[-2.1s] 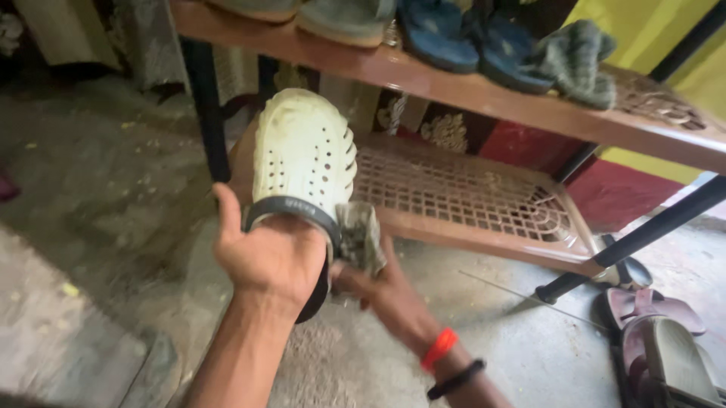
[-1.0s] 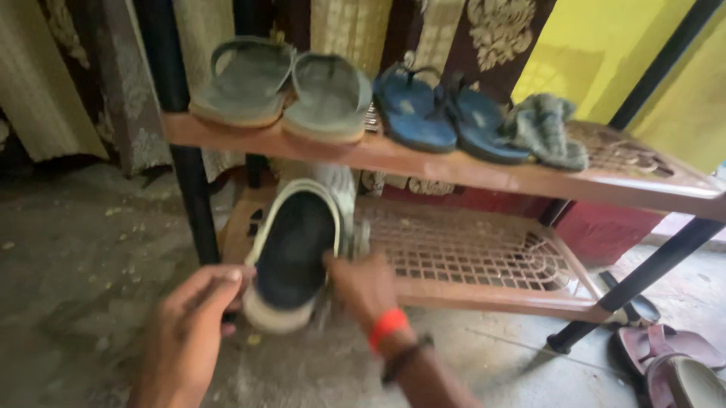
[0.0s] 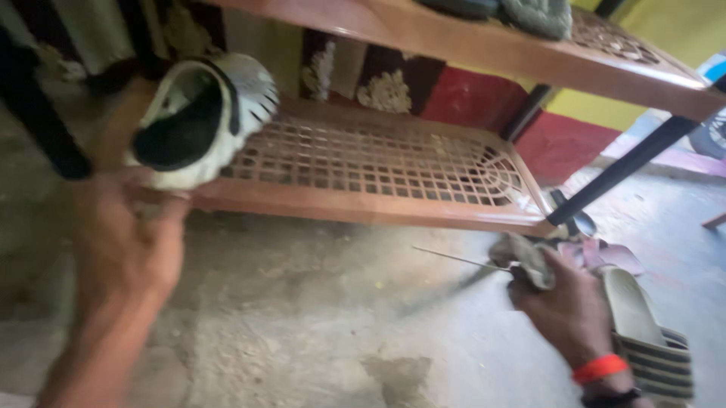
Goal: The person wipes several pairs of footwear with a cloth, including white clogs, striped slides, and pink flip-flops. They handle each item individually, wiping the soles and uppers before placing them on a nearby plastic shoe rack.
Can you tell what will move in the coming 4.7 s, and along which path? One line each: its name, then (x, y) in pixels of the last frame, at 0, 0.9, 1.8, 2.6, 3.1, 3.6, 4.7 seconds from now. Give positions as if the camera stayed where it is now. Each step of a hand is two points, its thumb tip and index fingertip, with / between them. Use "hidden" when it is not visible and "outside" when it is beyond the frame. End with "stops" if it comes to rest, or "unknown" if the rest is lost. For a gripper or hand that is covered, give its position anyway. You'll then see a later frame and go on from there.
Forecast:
white clog: (202, 119) (129, 97) stops
checked wiping cloth: (522, 261) (466, 360) (441, 340) (376, 329) (140, 219) outside (36, 228)
beige slide with dark stripes: (641, 334) (625, 385) (405, 371) outside (49, 292) outside (25, 302)
left hand: (184, 189)/(157, 175) (355, 288)/(335, 250) (343, 353)/(332, 296) (242, 317)/(246, 295) (42, 229)/(3, 214) outside (28, 248)/(74, 214)
right hand: (511, 282)/(521, 254) (480, 357)/(476, 322) (426, 360)/(434, 314) (346, 365)/(369, 306) (133, 269)/(125, 195) (8, 164)/outside (90, 245)/(42, 203)

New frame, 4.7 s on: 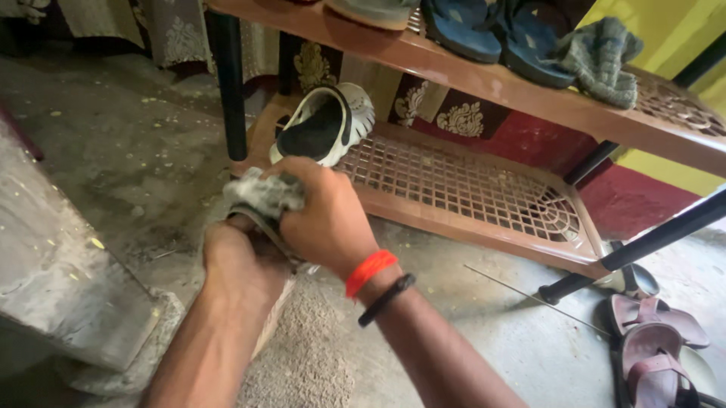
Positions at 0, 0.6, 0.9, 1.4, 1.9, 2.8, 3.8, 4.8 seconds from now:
checked wiping cloth: (267, 193) (254, 191) (267, 199) (246, 150) (258, 195) (295, 174) (278, 160) (314, 161)
beige slide with dark stripes: (267, 232) (271, 158) (287, 168) (265, 187) (289, 166) (284, 163) (316, 210) (277, 179)
left hand: (237, 206)/(261, 189) (217, 221)/(273, 192) (193, 198)/(279, 172) (199, 180)/(291, 152) (184, 189)/(280, 169) (182, 183)/(292, 154) (219, 168)/(328, 152) (220, 170)/(288, 143)
right hand: (290, 209)/(271, 179) (260, 218)/(267, 165) (287, 235)/(261, 216) (254, 170)/(247, 134) (277, 207)/(259, 184) (309, 200)/(295, 164) (293, 163)/(272, 148) (330, 181)/(320, 157)

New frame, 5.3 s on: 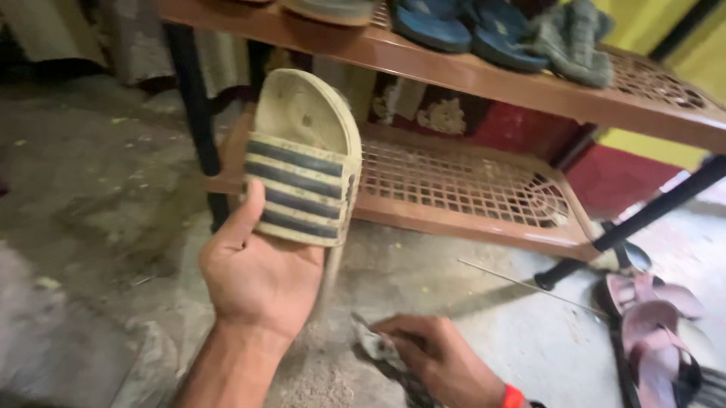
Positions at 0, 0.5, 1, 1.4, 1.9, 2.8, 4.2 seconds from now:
checked wiping cloth: (383, 349) (464, 376) (465, 359) (474, 218) (178, 221) (381, 184) (501, 311)
beige slide with dark stripes: (301, 187) (428, 288) (375, 289) (337, 260) (349, 228) (338, 224) (439, 272)
left hand: (244, 188)/(284, 150) (429, 293)/(432, 256) (370, 258)/(382, 256) (387, 240)/(390, 230) (359, 258)/(337, 233) (342, 214)/(365, 200) (447, 299)/(441, 262)
right hand: (397, 342)/(377, 329) (502, 343)/(461, 345) (498, 365)/(474, 334) (479, 190)/(463, 173) (218, 221)/(221, 206) (391, 189)/(394, 171) (525, 323)/(523, 285)

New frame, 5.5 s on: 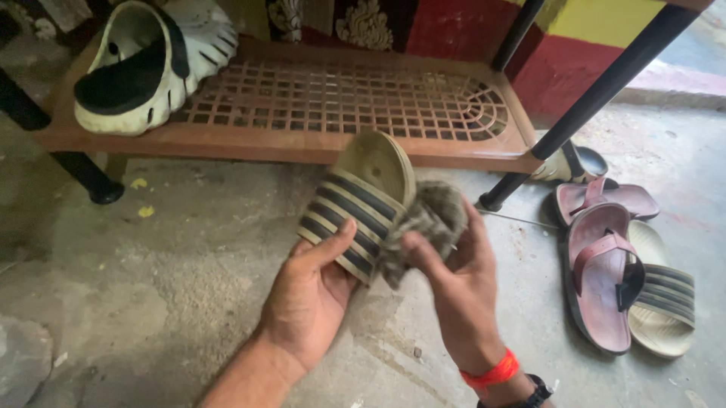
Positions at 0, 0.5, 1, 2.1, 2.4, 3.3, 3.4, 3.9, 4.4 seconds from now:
checked wiping cloth: (425, 230) (407, 198) (361, 225) (410, 214) (450, 196) (407, 206) (396, 220) (419, 219) (403, 240)
beige slide with dark stripes: (352, 218) (349, 236) (332, 191) (349, 197) (367, 198) (357, 209) (357, 197) (394, 255) (356, 194)
left hand: (342, 222)/(356, 205) (353, 240)/(372, 205) (325, 186)/(349, 178) (390, 256)/(395, 209) (403, 266)/(395, 192) (397, 253)/(393, 215) (380, 226)/(378, 204) (397, 214)/(416, 193) (348, 190)/(363, 167)
right hand: (413, 239)/(445, 189) (420, 232)/(435, 158) (386, 240)/(385, 180) (426, 234)/(425, 186) (450, 209)/(456, 170) (420, 228)/(410, 189) (418, 230)/(404, 193) (454, 226)/(414, 183) (410, 229)/(397, 197)

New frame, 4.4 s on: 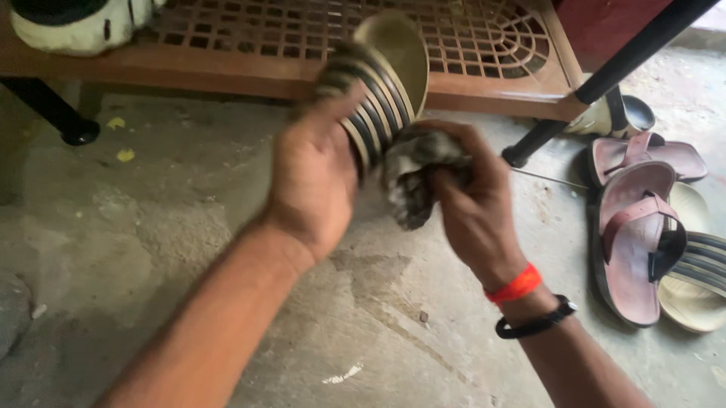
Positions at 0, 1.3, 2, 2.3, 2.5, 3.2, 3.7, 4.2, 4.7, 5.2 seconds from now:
checked wiping cloth: (420, 176) (399, 172) (383, 156) (442, 152) (459, 128) (474, 124) (418, 149) (456, 130) (405, 150) (453, 138)
beige slide with dark stripes: (369, 108) (337, 111) (349, 112) (334, 178) (375, 212) (340, 189) (309, 191) (391, 221) (352, 186) (434, 208)
left hand: (359, 93)/(380, 78) (319, 52)/(372, 65) (344, 51)/(405, 90) (438, 129)/(457, 143) (462, 155)/(478, 165) (418, 127)/(457, 146) (354, 94)/(389, 100) (463, 165)/(482, 158) (315, 88)/(392, 127) (416, 126)/(456, 138)
right hand: (429, 165)/(419, 122) (421, 180)/(406, 131) (379, 200)/(396, 102) (440, 167)/(443, 98) (472, 146)/(465, 78) (464, 141)/(458, 99) (449, 169)/(421, 131) (488, 150)/(477, 88) (427, 185)/(397, 146) (465, 156)/(451, 104)

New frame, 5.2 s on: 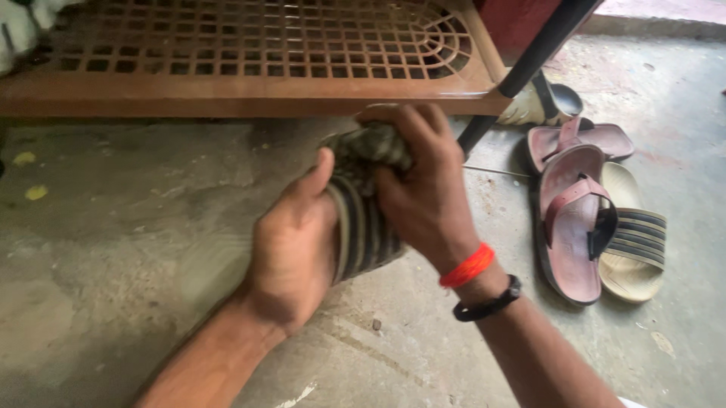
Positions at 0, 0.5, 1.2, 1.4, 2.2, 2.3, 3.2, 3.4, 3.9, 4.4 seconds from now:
white clog: (28, 28) (28, 28) (28, 28) (28, 28) (28, 28) (28, 28) (28, 28) (28, 28) (28, 28) outside
checked wiping cloth: (369, 153) (319, 181) (394, 168) (375, 171) (401, 145) (419, 125) (367, 146) (355, 179) (230, 20) (143, 57)
beige slide with dark stripes: (352, 227) (261, 124) (351, 122) (320, 110) (312, 165) (298, 148) (258, 124) (269, 157) (145, 55) (92, 26)
left hand: (305, 154)/(373, 152) (185, 89)/(261, 91) (333, 204)/(310, 206) (366, 182)/(366, 96) (326, 186)/(315, 149) (326, 179)/(322, 146) (302, 138)/(302, 127) (300, 123)/(295, 107) outside (42, 121)/outside
right hand: (384, 168)/(360, 121) (286, 220)/(322, 143) (387, 174)/(386, 129) (386, 185)/(366, 133) (421, 168)/(400, 113) (416, 151)/(411, 99) (341, 178)/(353, 76) (330, 196)/(334, 115) (186, 27)/(224, 16) (115, 115)/(118, 26)

